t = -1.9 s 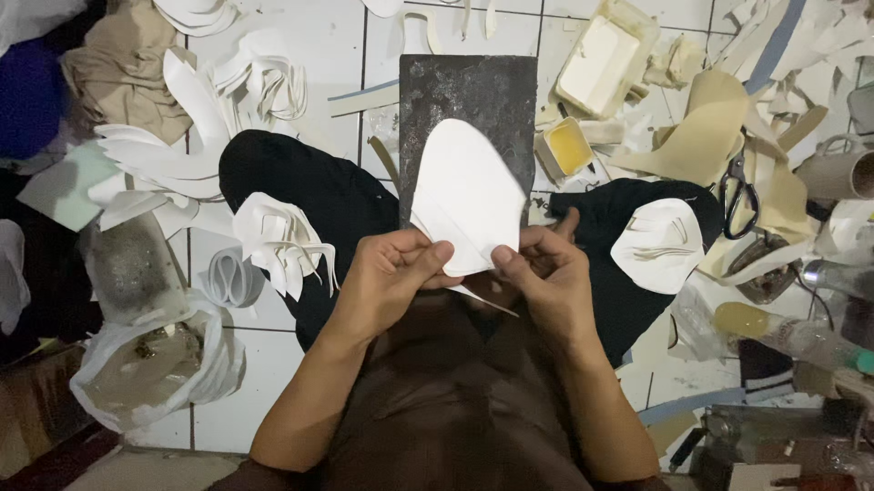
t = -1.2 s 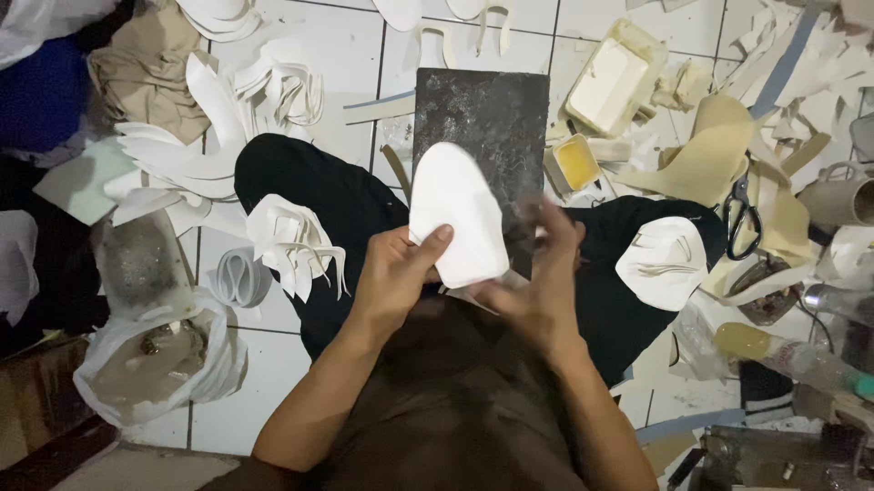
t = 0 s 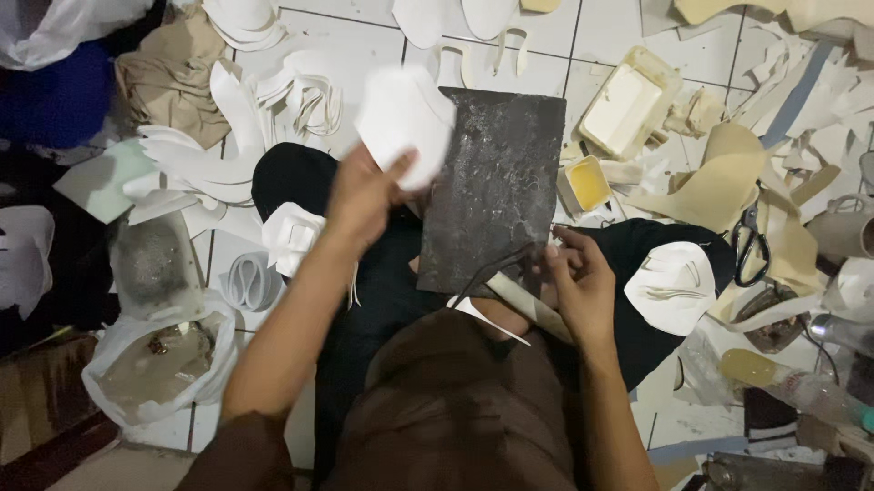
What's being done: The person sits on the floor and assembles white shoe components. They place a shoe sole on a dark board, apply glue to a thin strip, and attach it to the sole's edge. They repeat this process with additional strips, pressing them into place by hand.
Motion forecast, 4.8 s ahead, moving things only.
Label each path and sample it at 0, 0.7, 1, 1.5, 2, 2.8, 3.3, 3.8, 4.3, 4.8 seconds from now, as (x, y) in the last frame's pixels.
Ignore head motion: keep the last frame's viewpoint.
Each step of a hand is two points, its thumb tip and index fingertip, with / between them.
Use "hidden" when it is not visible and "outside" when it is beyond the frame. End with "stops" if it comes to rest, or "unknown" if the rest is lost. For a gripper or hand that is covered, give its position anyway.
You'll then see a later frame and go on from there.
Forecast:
white shoe sole piece: (406, 125) (353, 42) stops
white shoe sole piece: (419, 19) (419, 19) (419, 19) (419, 19) outside (495, 195) (503, 197) (503, 197) (491, 211) (483, 229)
thin white U-shaped strip: (451, 53) (451, 53) (451, 53) (451, 53) (451, 53) (451, 53) (450, 6) (538, 197) (564, 261) (545, 216)
left hand: (416, 148)/(403, 133) (424, 92)/(431, 94) (427, 24)/(414, 13) (419, 24)/(371, 3) (404, 24)/(379, 17) (451, 55)/(451, 31) outside (529, 221)/(523, 172) (490, 220)/(467, 183) (479, 218)/(465, 175)
right hand: (554, 243)/(561, 227) (588, 273)/(596, 264) (607, 298)/(598, 300) (584, 298)/(576, 304) (578, 292)/(570, 301) (494, 206)/(522, 173) (566, 191)/(582, 169) (557, 212)/(570, 201) (584, 264)/(590, 257) (563, 218)/(577, 218)

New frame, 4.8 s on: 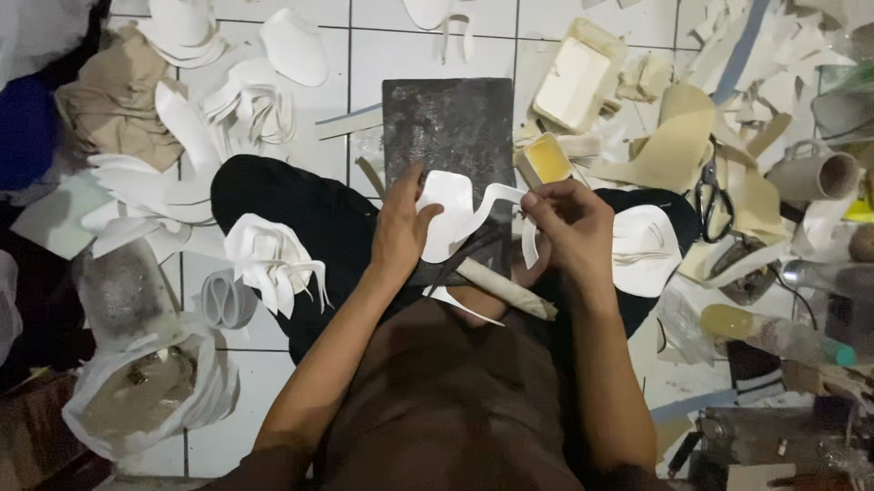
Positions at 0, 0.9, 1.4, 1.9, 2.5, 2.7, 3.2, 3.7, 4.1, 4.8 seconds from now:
white shoe sole piece: (445, 215) (435, 214) (443, 198) (430, 195) stops
thin white U-shaped strip: (503, 195) (487, 199) (492, 183) (478, 176) (437, 188) (437, 196) (440, 166) (443, 146) (441, 159) (440, 163)
left hand: (441, 205)/(420, 163) (423, 210)/(408, 190) (430, 198)/(418, 169) (414, 188)/(400, 159) (429, 191)/(420, 189) (425, 192)/(418, 196) (417, 161)/(414, 157) (420, 134)/(413, 141) (419, 149)/(413, 153) (419, 158)/(414, 161)
right hand: (519, 194)/(533, 193) (508, 203)/(515, 199) (512, 187)/(523, 184) (497, 174)/(507, 172) (448, 187)/(457, 180) (449, 203)/(461, 197) (457, 174)/(471, 164) (467, 146)/(477, 155) (466, 157)/(473, 167) (466, 166)/(473, 177)

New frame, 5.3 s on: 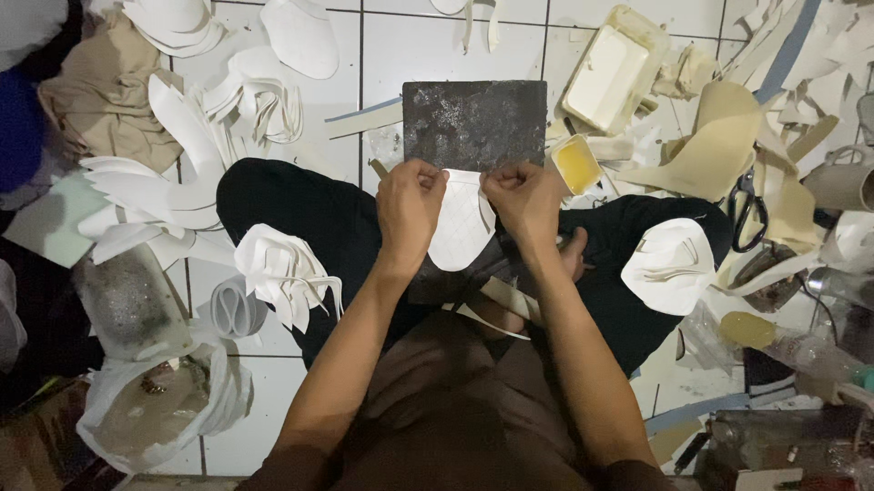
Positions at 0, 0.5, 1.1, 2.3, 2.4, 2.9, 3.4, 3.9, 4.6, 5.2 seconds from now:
white shoe sole piece: (460, 221) (460, 221) (474, 222) (477, 228) (479, 227) (474, 233) (462, 219) (480, 274) (529, 300) (510, 283)
thin white U-shaped strip: (464, 176) (475, 179) (480, 179) (483, 186) (484, 186) (463, 197) (531, 236) (538, 361) (558, 407) (510, 384)
left hand: (444, 175)/(437, 176) (464, 188)/(468, 185) (464, 199)/(474, 181) (469, 217)/(485, 200) (473, 226)/(494, 209) (475, 254)/(486, 236) (480, 253)/(482, 246) (518, 308)/(492, 331) (533, 400)/(500, 343) (554, 369)/(504, 334)
right hand: (489, 179)/(494, 183) (492, 181)/(499, 176) (501, 174)/(503, 166) (508, 225)/(523, 223) (506, 229)/(525, 223) (476, 197)/(477, 176) (485, 299)/(533, 245) (521, 330)/(540, 316) (559, 375)/(573, 361) (560, 328)/(572, 322)

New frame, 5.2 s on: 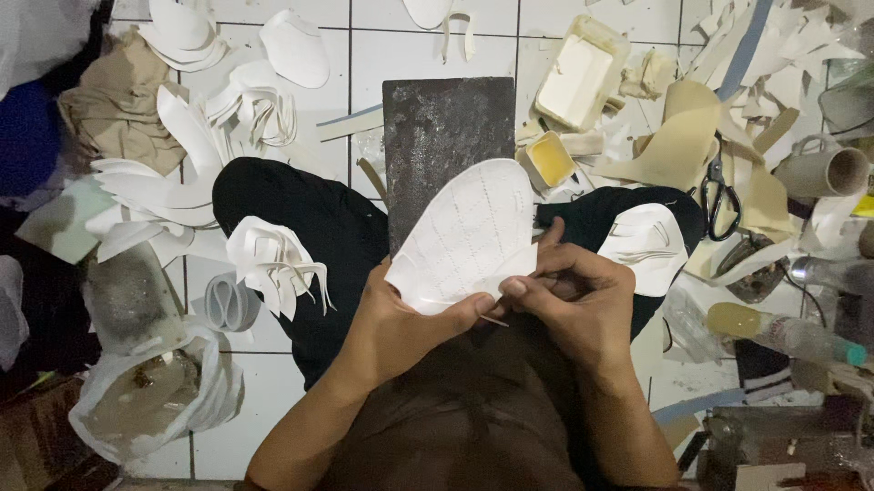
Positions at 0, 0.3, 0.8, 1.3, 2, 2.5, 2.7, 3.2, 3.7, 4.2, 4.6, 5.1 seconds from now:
white shoe sole piece: (468, 236) (464, 233) (437, 186) (442, 170) (449, 174) (449, 175) (447, 175) (447, 175) (447, 175) (447, 175) (447, 170) (397, 239)
thin white U-shaped strip: (457, 306) (443, 300) (440, 233) (446, 209) (453, 209) (446, 217) (428, 219) (428, 219) (428, 219) (428, 219) (416, 208) (403, 194)
hammer with pale handle: (497, 287) (497, 287) (497, 287) (503, 279) (511, 194) (503, 219) (508, 231) (487, 231) (467, 215) (446, 172) (515, 245) (476, 253)
left hand: (504, 302)/(464, 282) (502, 303)/(473, 245) (455, 235)/(434, 222) (449, 199)/(408, 161) (477, 246)/(474, 208) (449, 248)/(448, 221) (439, 239)/(441, 225) (422, 248)/(422, 228) (416, 251)/(421, 229) (419, 250)/(423, 224) (428, 197)/(402, 171) (397, 197)/(388, 140)
right hand: (518, 280)/(531, 276) (510, 278)/(523, 255) (490, 221)/(543, 165) (498, 292)/(552, 225) (521, 199)/(515, 172) (490, 221)/(497, 242) (494, 238)/(490, 227) (480, 244)/(484, 249) (461, 227)/(469, 234) (444, 179)/(444, 196) (504, 251)/(510, 233) (435, 261)/(472, 189)

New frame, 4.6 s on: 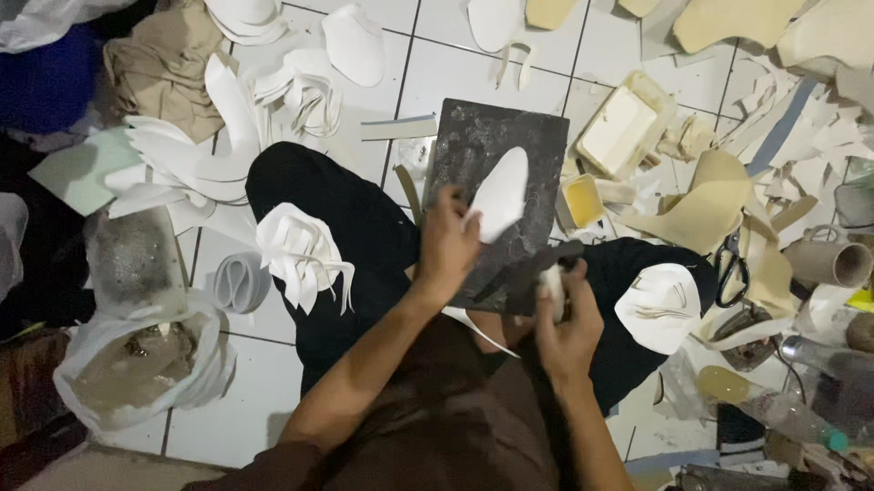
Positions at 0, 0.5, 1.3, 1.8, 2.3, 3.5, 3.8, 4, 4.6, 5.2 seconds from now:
white shoe sole piece: (498, 196) (448, 259) (363, 26) (363, 48) stops
white shoe sole piece: (494, 22) (494, 22) (494, 22) (494, 22) outside (497, 200) (494, 228) stops
thin white U-shaped strip: (471, 231) (460, 215) hidden hidden hidden hidden hidden hidden hidden hidden
thin white U-shaped strip: (518, 49) (518, 49) (518, 49) (518, 49) (518, 49) (608, 92) (614, 233) (587, 258) (501, 227) (499, 188)
hammer with pale handle: (550, 281) (507, 281) (507, 281) (499, 330) (575, 392) (573, 400) stops
left hand: (475, 219)/(454, 189) (466, 222)/(465, 163) (350, 47)/(328, 27) (491, 34)/(461, 5) outside (508, 178)/(474, 159) (503, 216)/(492, 183) (495, 227)/(495, 171) (485, 226)/(478, 220) (478, 183)/(471, 187)
right hand: (546, 288)/(552, 271) (478, 286)/(528, 223) (549, 244)/(549, 235) (578, 264)/(552, 277) (632, 380)/(637, 388) (607, 98)/(641, 104) (630, 237)/(630, 225) (592, 258)/(594, 249) (517, 232)/(525, 226) (515, 192)/(522, 189)

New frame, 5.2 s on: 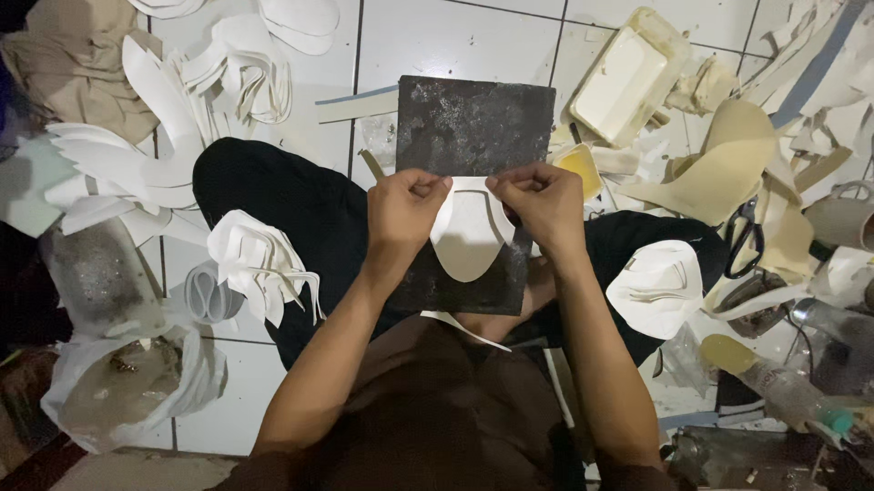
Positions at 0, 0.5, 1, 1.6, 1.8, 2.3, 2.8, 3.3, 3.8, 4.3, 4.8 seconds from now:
white shoe sole piece: (468, 232) (468, 232) (468, 232) (468, 232) (468, 232) (476, 234) (478, 232) (477, 233) (478, 232) (477, 233) (472, 201)
thin white U-shaped strip: (470, 184) (469, 183) (470, 184) (468, 184) (468, 184) (484, 188) (482, 191) (482, 193) (480, 191) (478, 198) (537, 229)
left hand: (445, 180)/(439, 182) (445, 176)/(440, 181) (447, 177)/(440, 181) (447, 180)/(443, 183) (450, 181)/(442, 183) (472, 201)/(483, 188) (463, 214)/(481, 187) (474, 227)/(489, 199) (482, 237)/(495, 209) (486, 267)/(500, 234) (498, 327)/(485, 269)
right hand: (490, 185)/(499, 180) (491, 184)/(501, 175) (494, 182)/(500, 176) (491, 185)/(498, 177) (493, 183)/(500, 177) (493, 181)/(508, 177) (505, 209)/(507, 196) (517, 212)/(506, 209) (507, 228)/(520, 219) (523, 212)/(518, 179) (512, 248)/(561, 196)

